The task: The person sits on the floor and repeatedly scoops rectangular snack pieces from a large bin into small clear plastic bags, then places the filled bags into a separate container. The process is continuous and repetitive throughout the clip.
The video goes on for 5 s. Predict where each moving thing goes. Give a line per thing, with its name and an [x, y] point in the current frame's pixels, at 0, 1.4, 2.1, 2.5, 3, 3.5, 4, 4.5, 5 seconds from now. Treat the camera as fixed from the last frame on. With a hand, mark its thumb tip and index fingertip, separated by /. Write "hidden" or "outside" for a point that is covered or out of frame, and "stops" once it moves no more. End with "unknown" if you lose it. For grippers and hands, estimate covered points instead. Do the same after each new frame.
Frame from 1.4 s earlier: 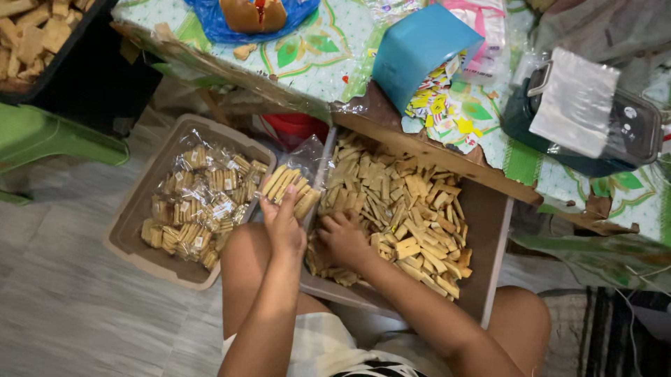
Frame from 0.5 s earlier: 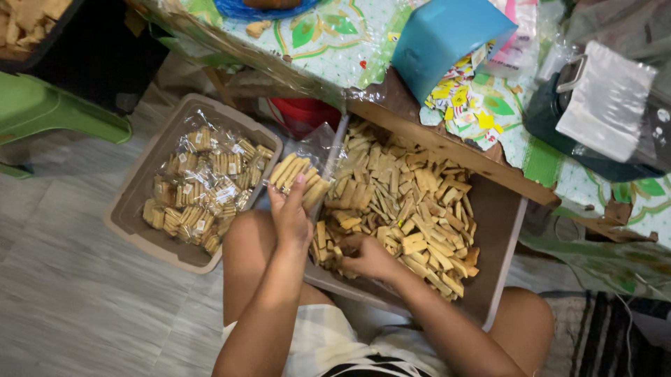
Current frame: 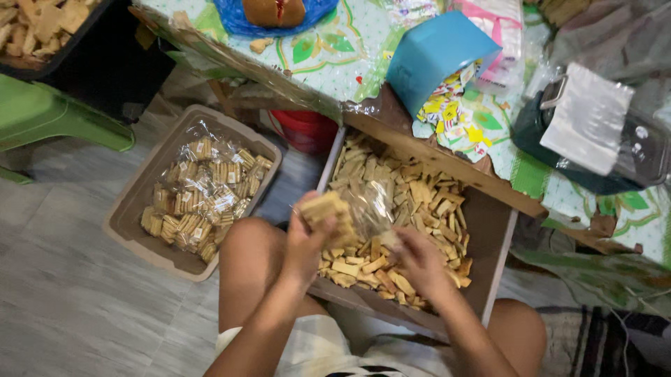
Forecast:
clear plastic bag of biscuits: [338, 215] [377, 263] [376, 257] [375, 254] [323, 203] [328, 210] [331, 214] [335, 216] [341, 218]
left hand: [331, 218]/[317, 194] [375, 283]/[373, 239] [343, 265]/[343, 214] [353, 260]/[349, 208] [318, 212]/[310, 197] [321, 215]/[318, 203] [322, 219]/[317, 203] [325, 221]/[321, 204] [330, 223]/[326, 203]
right hand: [400, 251]/[395, 233] [411, 279]/[406, 269] unknown

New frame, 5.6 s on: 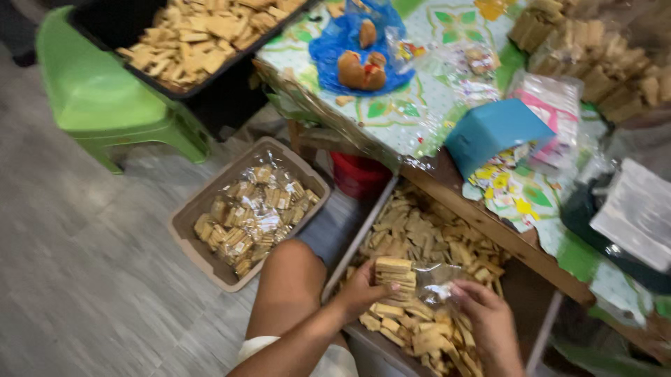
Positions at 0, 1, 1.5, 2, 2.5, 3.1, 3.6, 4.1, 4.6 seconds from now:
clear plastic bag of biscuits: [407, 281] [403, 287] [400, 282] [413, 300] [283, 222] [241, 230] [238, 225] hidden hidden
clear plastic bag for biscuits: hidden hidden hidden hidden hidden hidden [623, 199] [447, 247] [463, 249]
empty clear plastic bags: hidden hidden hidden hidden hidden hidden [607, 198] [435, 246] [451, 247]
left hand: [396, 284]/[395, 263] [396, 290]/[399, 270] [383, 278]/[392, 265] [399, 294]/[402, 293] [269, 213]/[269, 209] [219, 235]/[223, 229] [239, 226]/[223, 218] [366, 241]/[365, 225] [393, 273]/[397, 268]
right hand: [458, 293]/[455, 287] [425, 292]/[424, 292] [424, 307]/[424, 290] [419, 317]/[436, 315] [597, 231]/[652, 187] [619, 237]/[631, 208] [630, 226]/[631, 208] [483, 280]/[477, 267] [468, 275]/[473, 278]

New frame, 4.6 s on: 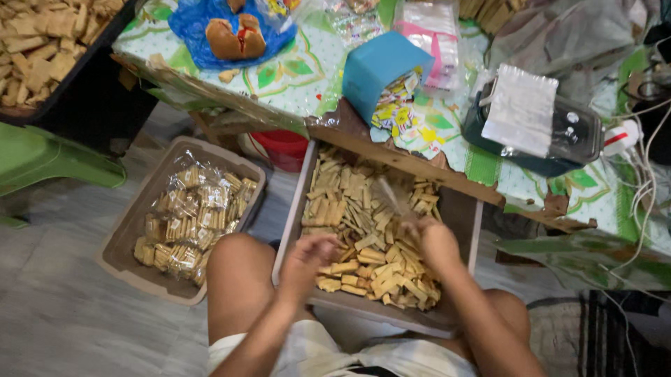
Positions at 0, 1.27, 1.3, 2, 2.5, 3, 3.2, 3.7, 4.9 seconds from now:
clear plastic bag for biscuits: [396, 204] [364, 274] [366, 275] [347, 254] [294, 246] [301, 244] [303, 246] [335, 258] [308, 237]
empty clear plastic bags: [396, 204] [400, 242] stops
rectangular biscuit piece: hidden hidden hidden hidden hidden hidden [347, 258] [337, 267] [292, 241]
left hand: [331, 246]/[335, 240] [360, 287]/[357, 282] [361, 289]/[358, 285] [340, 265]/[348, 264] [289, 244]/[289, 241] [300, 246]/[301, 241] [299, 246]/[302, 241] [346, 273]/[346, 255] [291, 241]/[291, 235]
right hand: [405, 228]/[411, 229] [372, 282]/[376, 274] [373, 278]/[375, 274] [352, 287]/[351, 265] [338, 281]/[334, 267] [334, 291]/[337, 282] [357, 267]/[353, 259] [358, 274]/[356, 273] [352, 273]/[346, 267]

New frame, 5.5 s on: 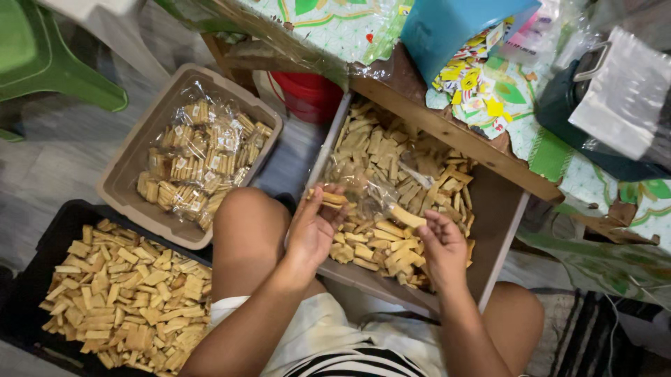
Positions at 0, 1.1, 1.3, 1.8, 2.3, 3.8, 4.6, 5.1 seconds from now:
clear plastic bag for biscuits: [344, 195] [347, 207] [346, 208] [369, 218] [377, 223] [369, 219] [380, 234] [380, 226]
rectangular biscuit piece: hidden [386, 223] [401, 228] [369, 219] hidden hidden hidden hidden
rectangular biscuit piece: hidden hidden hidden hidden hidden [413, 223] [377, 230] [364, 222]
left hand: [315, 192]/[322, 186] [339, 205]/[335, 195] [335, 201]/[331, 194] [361, 220]/[361, 209] [362, 224]/[359, 212] [347, 215]/[351, 206] [371, 237]/[377, 227] [364, 229]/[361, 219]
right hand: [420, 230]/[423, 216] [367, 251]/[369, 242] [411, 228]/[411, 217] [385, 237]/[384, 224] [419, 238]/[417, 221] [428, 238]/[428, 224] [395, 250]/[397, 241] [428, 245]/[423, 235]

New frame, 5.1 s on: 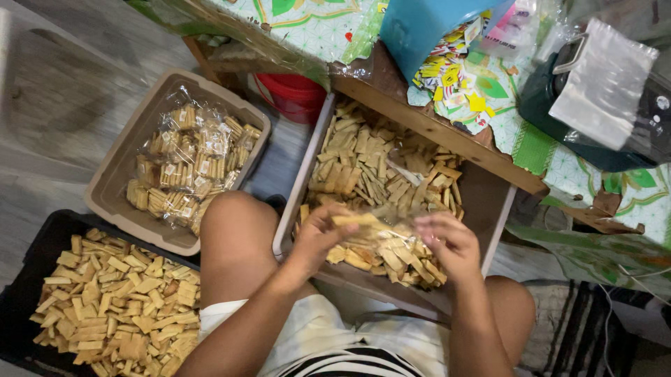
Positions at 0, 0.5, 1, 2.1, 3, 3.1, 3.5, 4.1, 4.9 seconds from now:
clear plastic bag for biscuits: [370, 224] [365, 205] [381, 224] [386, 245] [352, 213] [353, 214] [382, 236] [381, 233] [352, 208]
left hand: [354, 227]/[351, 218] [346, 218]/[343, 205] [357, 231]/[359, 221] [376, 257]/[380, 237] [335, 212]/[340, 201] [336, 212]/[342, 202] [365, 233]/[370, 225] [374, 239]/[369, 205] [345, 215]/[343, 198]
right hand: [419, 240]/[413, 231] [371, 256]/[373, 252] [422, 234]/[426, 222] [403, 255]/[405, 248] [442, 233]/[445, 222] [445, 236]/[450, 226] [398, 240]/[408, 232] [395, 236]/[404, 236] [410, 219]/[410, 207]

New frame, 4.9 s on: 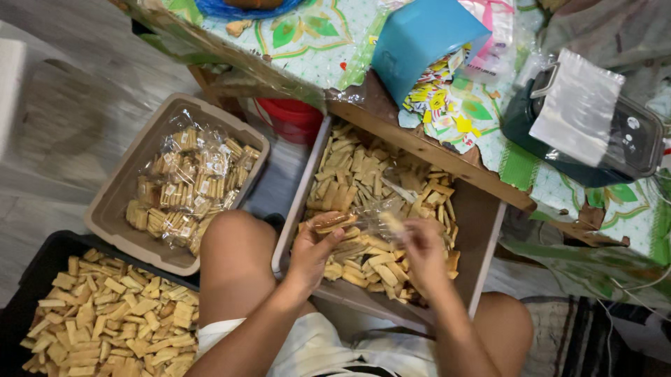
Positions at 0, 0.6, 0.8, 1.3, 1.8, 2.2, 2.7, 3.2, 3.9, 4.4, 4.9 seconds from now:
clear plastic bag for biscuits: [346, 224] [363, 234] [372, 248] [369, 247] [363, 249] [358, 244] [362, 244] [321, 214] [311, 211] [352, 234] [347, 234]
rectangular biscuit piece: [393, 224] [396, 239] [381, 249] hidden hidden hidden hidden hidden hidden hidden hidden
left hand: [339, 232]/[337, 215] [350, 243]/[349, 227] [361, 251]/[361, 236] [361, 255]/[356, 229] [360, 258]/[355, 229] [353, 247]/[349, 220] [357, 248]/[354, 228] [308, 212]/[290, 191] [300, 213]/[279, 191] [346, 242]/[334, 211] [348, 242]/[334, 212]
right hand: [402, 234]/[401, 223] [412, 250]/[421, 245] [396, 257]/[405, 252] [393, 261]/[393, 254] [387, 261]/[377, 256] [375, 267]/[366, 260] [380, 261]/[373, 252] [405, 236]/[398, 226] [373, 234]/[373, 224] [390, 255]/[397, 249] [379, 257]/[389, 258]

